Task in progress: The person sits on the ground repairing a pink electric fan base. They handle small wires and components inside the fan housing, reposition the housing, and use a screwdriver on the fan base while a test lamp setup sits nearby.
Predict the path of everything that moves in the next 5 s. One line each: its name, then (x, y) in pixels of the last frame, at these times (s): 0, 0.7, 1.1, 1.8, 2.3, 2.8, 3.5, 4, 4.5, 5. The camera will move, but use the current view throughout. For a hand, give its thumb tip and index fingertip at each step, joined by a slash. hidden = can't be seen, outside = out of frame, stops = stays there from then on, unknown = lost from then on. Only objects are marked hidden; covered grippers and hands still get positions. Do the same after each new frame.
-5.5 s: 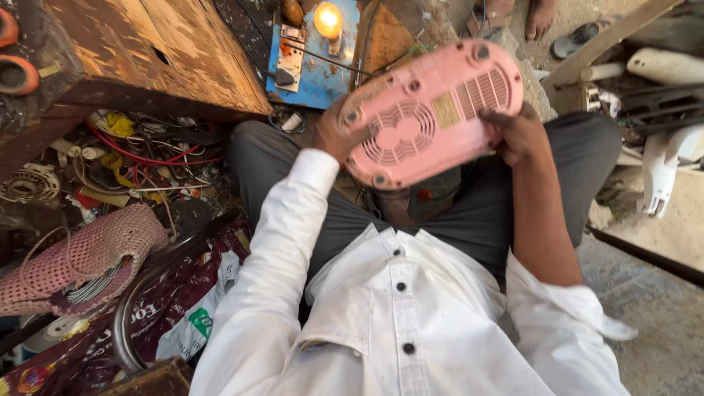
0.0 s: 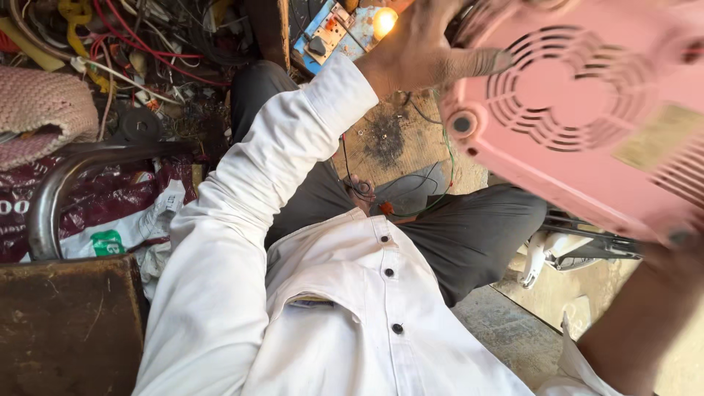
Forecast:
pink fan base: (594, 116) (456, 140) (461, 142) (480, 144) (479, 149) (470, 143) stops
left hand: (480, 82)/(481, 22) (419, 112)/(406, 93) (424, 116)/(416, 96) (462, 110)/(468, 72) (460, 119)/(466, 82) (450, 113)/(452, 75) (457, 110)/(459, 69) (457, 115)/(460, 75) (448, 99)/(454, 79) (423, 119)/(441, 115)

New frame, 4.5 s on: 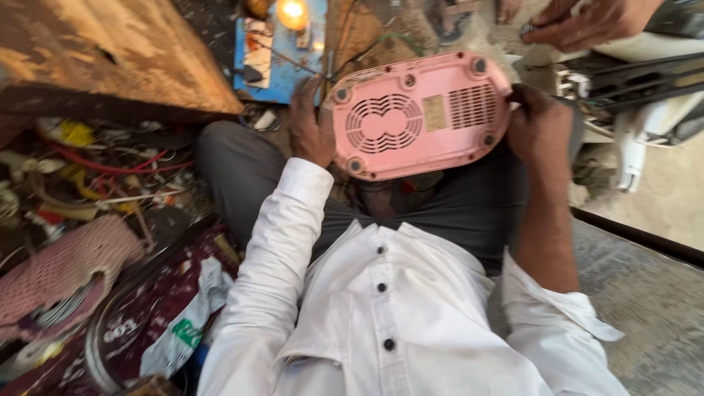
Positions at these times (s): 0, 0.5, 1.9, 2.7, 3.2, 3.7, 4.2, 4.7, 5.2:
pink fan base: (416, 116) (414, 117) (417, 116) (417, 114) (426, 114) (426, 114) (426, 114) (430, 107) (436, 106)
left hand: (330, 107)/(320, 84) (313, 147)/(327, 133) (325, 137)/(322, 128) (322, 145)/(314, 123) (406, 68)/(416, 51) (400, 94)/(398, 80) (432, 122)/(426, 100) (399, 108)/(398, 89) (403, 107)/(403, 89)
right hand: (522, 110)/(513, 88) (515, 93)/(523, 69) (494, 114)/(496, 97) (494, 112)/(502, 91) (455, 120)/(457, 104) (427, 129)/(428, 111) (497, 112)/(496, 104) (534, 90)/(535, 83) (532, 88)/(539, 76)

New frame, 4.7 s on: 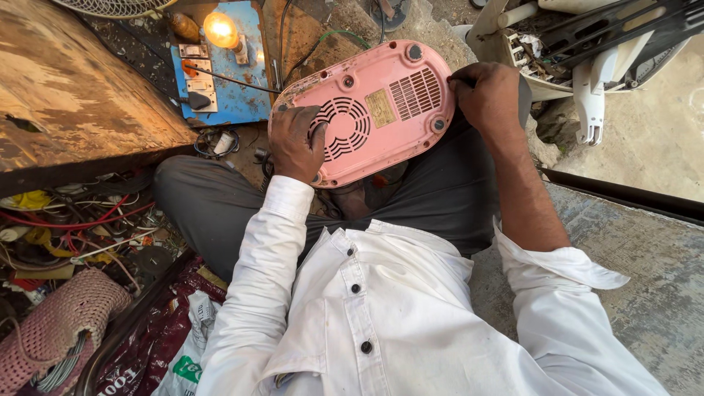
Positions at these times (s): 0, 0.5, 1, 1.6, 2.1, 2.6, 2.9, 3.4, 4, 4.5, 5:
pink fan base: (363, 112) (367, 112) (334, 121) (322, 126) (326, 128) (331, 130) (340, 126) (357, 116) (365, 113) stops
green screwdriver handle: hidden hidden hidden hidden hidden hidden hidden (155, 187) (158, 241) (116, 289) outside
screwdriver shaft with yellow sleeve: hidden hidden hidden hidden hidden hidden hidden (185, 176) (244, 234) (208, 257) (264, 197)
left hand: (323, 125)/(316, 108) (327, 124)/(322, 107) (273, 142)/(234, 112) (183, 151)/(168, 137) (232, 178)/(230, 173) (223, 167)/(221, 162) (230, 163)/(228, 160) (162, 185)/(153, 181) (156, 239)/(128, 210) outside/(82, 274) outside
right hand: (455, 81)/(455, 74) (453, 79)/(459, 64) (350, 138)/(382, 84) (282, 187)/(308, 129) (269, 199)/(294, 140) (257, 208)/(281, 149) (257, 208)/(277, 149) (239, 173)/(238, 120) (240, 245)/(257, 236) (200, 265)/(192, 254) (260, 213)/(261, 208)

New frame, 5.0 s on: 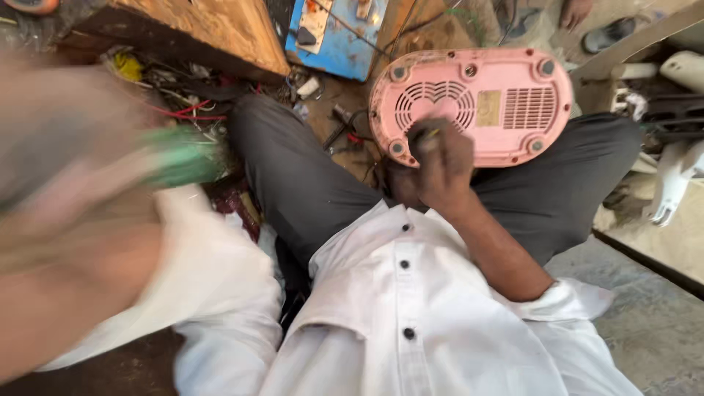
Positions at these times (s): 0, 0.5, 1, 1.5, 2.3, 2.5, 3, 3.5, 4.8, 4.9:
green screwdriver handle: (176, 157) (294, 88) hidden hidden (323, 94) (329, 94) (342, 100) (374, 122) (328, 113) (334, 109)
screwdriver shaft with yellow sleeve: (431, 134) (494, 83) (483, 105) (458, 105) (460, 111) (463, 115) (471, 129) (464, 124) (358, 100) (360, 99)
left hand: outside (314, 106)/(310, 99) (342, 88)/(342, 86) (339, 78)/(339, 81) (328, 108)/(322, 72) (338, 105)/(332, 80) (348, 110)/(346, 95) (362, 133)/(367, 115) (335, 122)/(321, 97) (340, 118)/(331, 94)
right hand: (419, 148)/(422, 143) (498, 73)/(489, 72) (491, 98)/(479, 99) (463, 98)/(452, 98) (473, 108)/(459, 102) (466, 115)/(454, 107) (466, 133)/(462, 118) (444, 126)/(439, 113) (389, 146)/(402, 114) (386, 146)/(401, 114)

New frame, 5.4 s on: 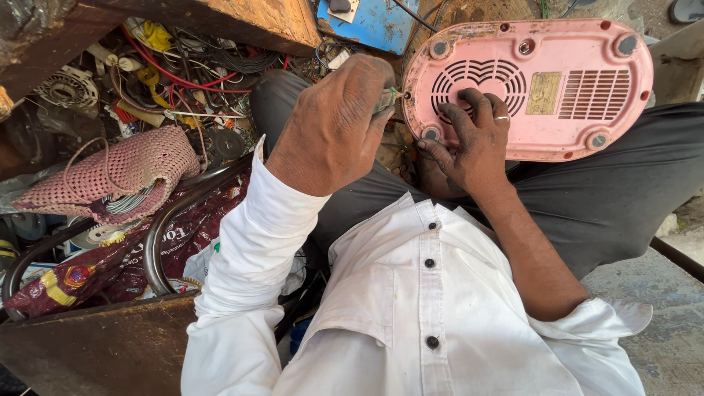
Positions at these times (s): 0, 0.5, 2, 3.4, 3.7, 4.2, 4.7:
pink fan base: (527, 91) (527, 91) (525, 92) (516, 93) (511, 90) (504, 90) (505, 90)
green screwdriver handle: (381, 101) (376, 101) (376, 102) (373, 128) (345, 120) (300, 107) (301, 118)
screwdriver shaft with yellow sleeve: (401, 95) (399, 97) hidden hidden hidden (275, 118) (275, 119)
left hand: (388, 111)/(385, 73) (384, 114)/(377, 80) (400, 122)/(373, 91) (390, 124)/(382, 93) (367, 108)/(368, 100) (374, 136)/(354, 81) (376, 135)/(355, 79)
right hand: (421, 144)/(442, 108) (422, 144)/(441, 108) (415, 148)/(437, 111) (343, 135)/(371, 60) (318, 146)/(264, 116) (299, 125)/(279, 72) (297, 121)/(275, 83)

